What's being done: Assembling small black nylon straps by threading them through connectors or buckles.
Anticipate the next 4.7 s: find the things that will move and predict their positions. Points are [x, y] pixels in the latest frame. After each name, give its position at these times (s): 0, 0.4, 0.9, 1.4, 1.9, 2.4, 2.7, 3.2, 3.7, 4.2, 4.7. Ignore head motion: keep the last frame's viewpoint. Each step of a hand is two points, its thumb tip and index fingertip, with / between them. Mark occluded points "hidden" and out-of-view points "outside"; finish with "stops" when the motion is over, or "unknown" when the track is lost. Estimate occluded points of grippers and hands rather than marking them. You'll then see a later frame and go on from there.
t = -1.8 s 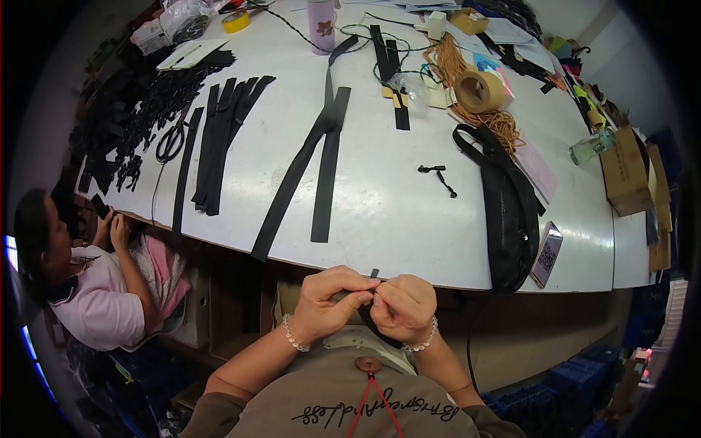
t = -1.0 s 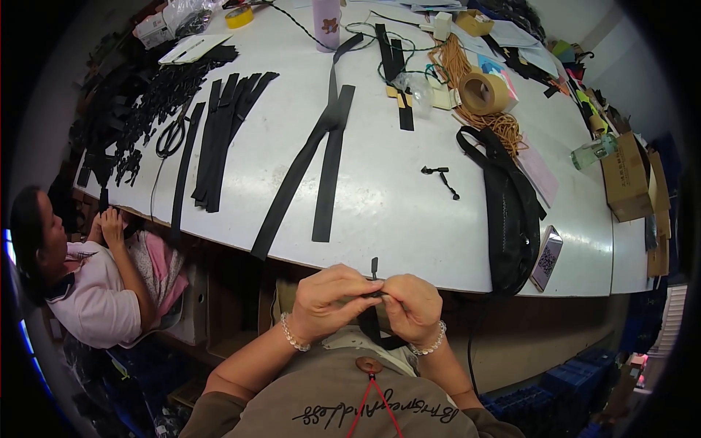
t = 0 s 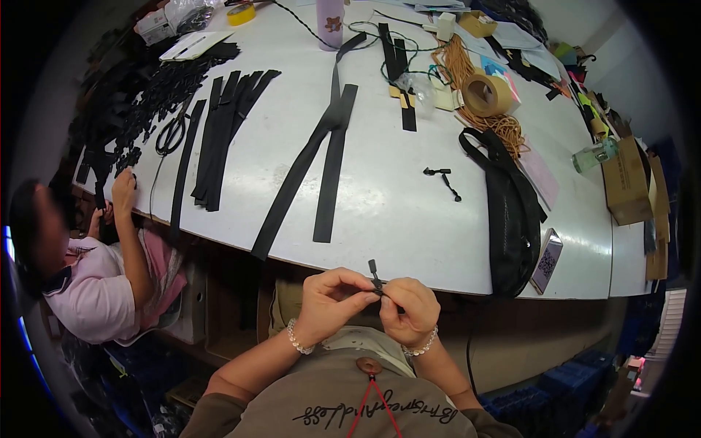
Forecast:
black zipper tape strip: [366, 293] [370, 294] [374, 301] [374, 299] [374, 320] [371, 320] [367, 313] [365, 308] stops
black zipper slider with pull tab: [375, 275] [381, 274] [381, 277] [379, 272] [381, 292] hidden hidden hidden hidden hidden hidden
left hand: [372, 298]/[370, 288] [373, 296]/[371, 288] [375, 298]/[374, 289] [376, 302]/[377, 290] [376, 313]/[378, 304] [374, 309]/[375, 296] [372, 296]/[371, 293] [368, 284]/[370, 287] stops
right hand: [385, 294]/[387, 289] [387, 292]/[389, 289] [391, 291]/[391, 287] [390, 297]/[391, 296] [388, 310]/[389, 310] [383, 304]/[382, 308] [379, 299]/[379, 301] [381, 289]/[383, 297] [382, 287]/[385, 294] stops

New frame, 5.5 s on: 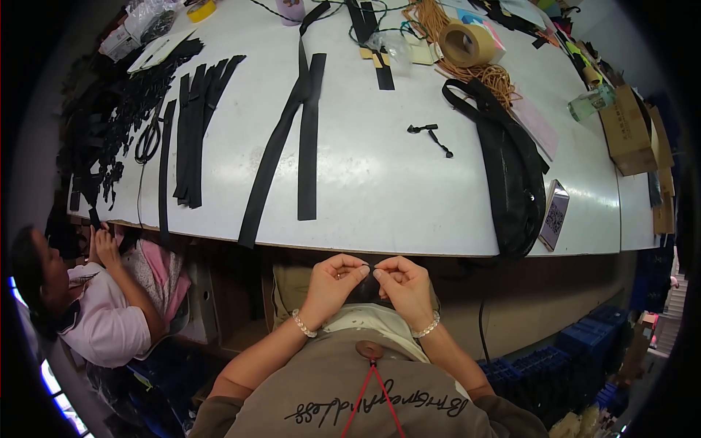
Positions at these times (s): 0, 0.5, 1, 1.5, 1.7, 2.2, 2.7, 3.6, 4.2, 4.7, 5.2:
black zipper tape strip: [366, 288] [369, 290] [367, 291] [367, 287] [370, 291] [370, 296] [364, 295] [371, 298] [389, 295] [383, 305] [379, 313]
black zipper slider with pull tab: hidden [380, 251] [383, 245] [375, 236] [373, 236] [377, 242] [367, 244] [377, 237] [397, 234] [376, 261] [375, 261]
left hand: [366, 271]/[366, 266] [370, 283]/[369, 270] [370, 275]/[371, 267] [363, 254]/[363, 255] [364, 257]/[362, 261] [360, 267]/[364, 267] [358, 264]/[354, 269] [360, 253]/[360, 256] [374, 268]/[377, 253] [368, 270]/[371, 251] [366, 274]/[368, 264]
right hand: [378, 275]/[378, 273] [385, 280]/[380, 253] [375, 277]/[364, 253] [364, 262]/[360, 256] [363, 266]/[359, 257] [367, 270]/[365, 264] [362, 271]/[360, 264] [368, 262]/[365, 252] [384, 264]/[382, 255] [389, 266]/[390, 257] [385, 264]/[387, 261]

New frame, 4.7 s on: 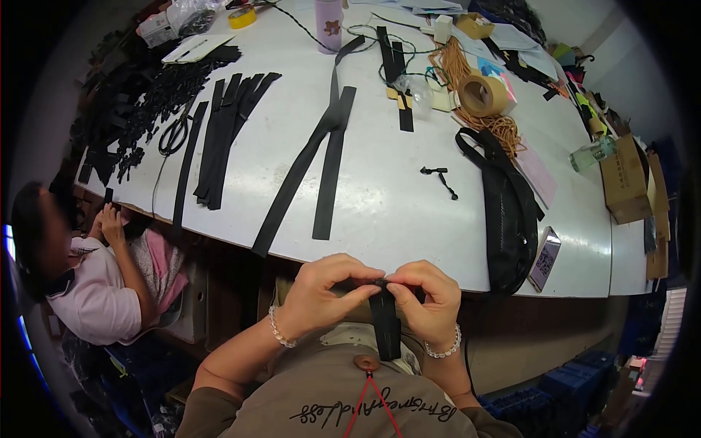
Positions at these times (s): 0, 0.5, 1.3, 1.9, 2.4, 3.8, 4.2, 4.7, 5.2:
black zipper tape strip: [384, 322] [380, 329] [378, 329] [375, 322] [382, 312] [382, 319] [382, 320] [376, 323] [370, 323]
black zipper slider with pull tab: [382, 283] [382, 283] [386, 271] [384, 261] [388, 245] [383, 252] [381, 247] [380, 252] [378, 257]
left hand: [374, 290]/[379, 273] [371, 293]/[375, 284] [376, 293]/[382, 280] [374, 282]/[381, 270] [379, 264]/[385, 249] [383, 274]/[391, 260] [384, 279]/[388, 262] [378, 281]/[385, 270] [377, 279]/[387, 268]
right hand: [393, 288]/[396, 281] [389, 286]/[392, 283] [391, 287]/[396, 284] [389, 281]/[392, 276] [390, 264]/[389, 261] [392, 275]/[395, 280] [394, 274]/[394, 277] [389, 283]/[395, 288] [389, 283]/[396, 286]

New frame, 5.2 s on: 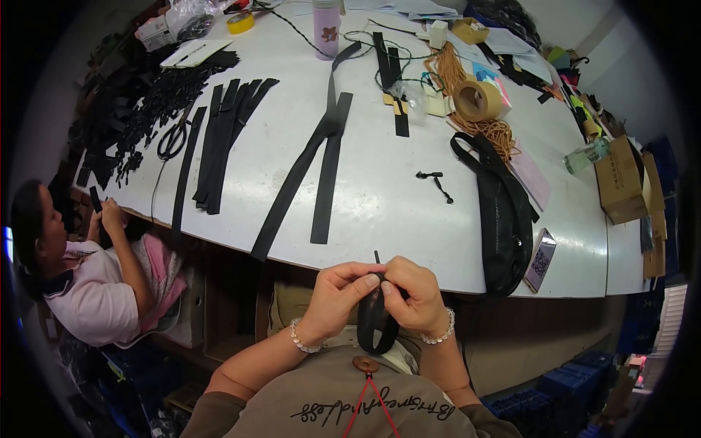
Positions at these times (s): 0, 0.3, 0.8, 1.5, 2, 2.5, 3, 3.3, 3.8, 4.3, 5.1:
black zipper tape strip: [370, 324] [369, 325] [366, 321] [363, 322] [361, 325] [355, 314] [361, 314] [372, 301] [362, 307] [364, 296] [351, 304]
black zipper slider with pull tab: [377, 260] [373, 257] [378, 259] [375, 266] [379, 283] [374, 279] [375, 275] [381, 283] [372, 274] [370, 273] [369, 280]
left hand: [376, 281]/[386, 271] [372, 275]/[381, 266] [373, 289]/[379, 280] [371, 291]/[377, 277] [370, 305]/[372, 295] [363, 290]/[364, 275] [373, 299]/[374, 284] [375, 302]/[376, 291] [369, 299]/[371, 287] [369, 301]/[370, 287] [366, 307]/[354, 303]
right hand: [388, 285]/[395, 288] [385, 282]/[391, 282] [383, 288]/[388, 285] [383, 292]/[385, 288] [377, 303]/[382, 303] [368, 306]/[368, 300] [386, 297]/[387, 289] [386, 298]/[389, 294] [378, 296]/[381, 290] [381, 297]/[382, 290] [379, 301]/[379, 296]

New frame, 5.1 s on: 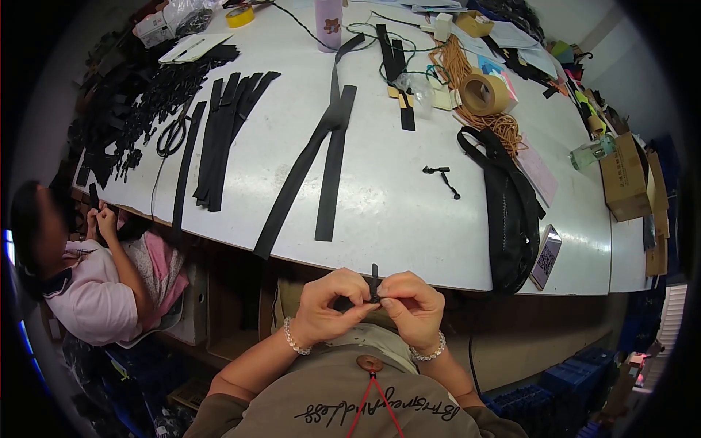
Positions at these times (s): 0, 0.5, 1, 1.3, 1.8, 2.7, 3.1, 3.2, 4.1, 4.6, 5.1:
black zipper tape strip: [356, 303] [363, 301] [360, 307] [361, 309] [366, 315] [368, 302] [368, 304] [367, 303] [363, 298] [378, 296] [389, 286]
left hand: [371, 306]/[359, 303] [370, 300]/[370, 287] [369, 295]/[376, 277] [370, 293]/[378, 280] [372, 302]/[379, 290] [365, 301]/[366, 295] [367, 304]/[367, 296] [367, 303]/[366, 292] [379, 282]/[386, 267] [383, 270]/[377, 261] [396, 242]/[389, 246]
right hand: [385, 300]/[385, 295] [387, 295]/[382, 289] [382, 297]/[381, 291] [381, 296]/[383, 295] [384, 298]/[386, 300] [385, 301]/[386, 297] [383, 303]/[386, 299] [386, 301]/[386, 298] [389, 281]/[385, 274] [384, 267]/[378, 262] [390, 251]/[384, 244]

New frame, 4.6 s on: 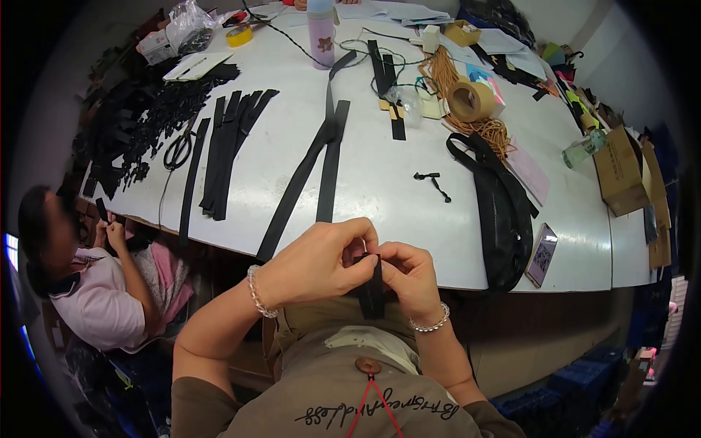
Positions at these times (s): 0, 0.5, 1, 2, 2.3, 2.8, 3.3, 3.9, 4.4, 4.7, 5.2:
black zipper tape strip: [371, 291] [380, 280] [379, 292] [383, 325] [385, 332] [385, 327] [385, 326] [384, 335] [385, 333] [378, 312] [372, 297]
black zipper slider with pull tab: hidden hidden hidden [367, 275] hidden hidden hidden [383, 296] [383, 291] [410, 267] hidden
left hand: [374, 265]/[369, 258] [384, 238]/[378, 243] [371, 241]/[371, 247] [369, 293]/[368, 281] [373, 292]/[375, 295] [376, 289]/[378, 292] [374, 288]/[378, 289] [373, 302]/[375, 294] [376, 302]/[378, 295] [377, 277]/[379, 266] [372, 247]/[368, 250]
right hand: [377, 265]/[371, 261] [380, 248]/[375, 242] [373, 255]/[369, 250] [384, 290]/[384, 288] [385, 298]/[385, 299] [390, 291]/[388, 292] [392, 292]/[389, 292] [390, 302]/[391, 297] [391, 303]/[395, 297] [400, 272]/[392, 263] [374, 256]/[369, 252]

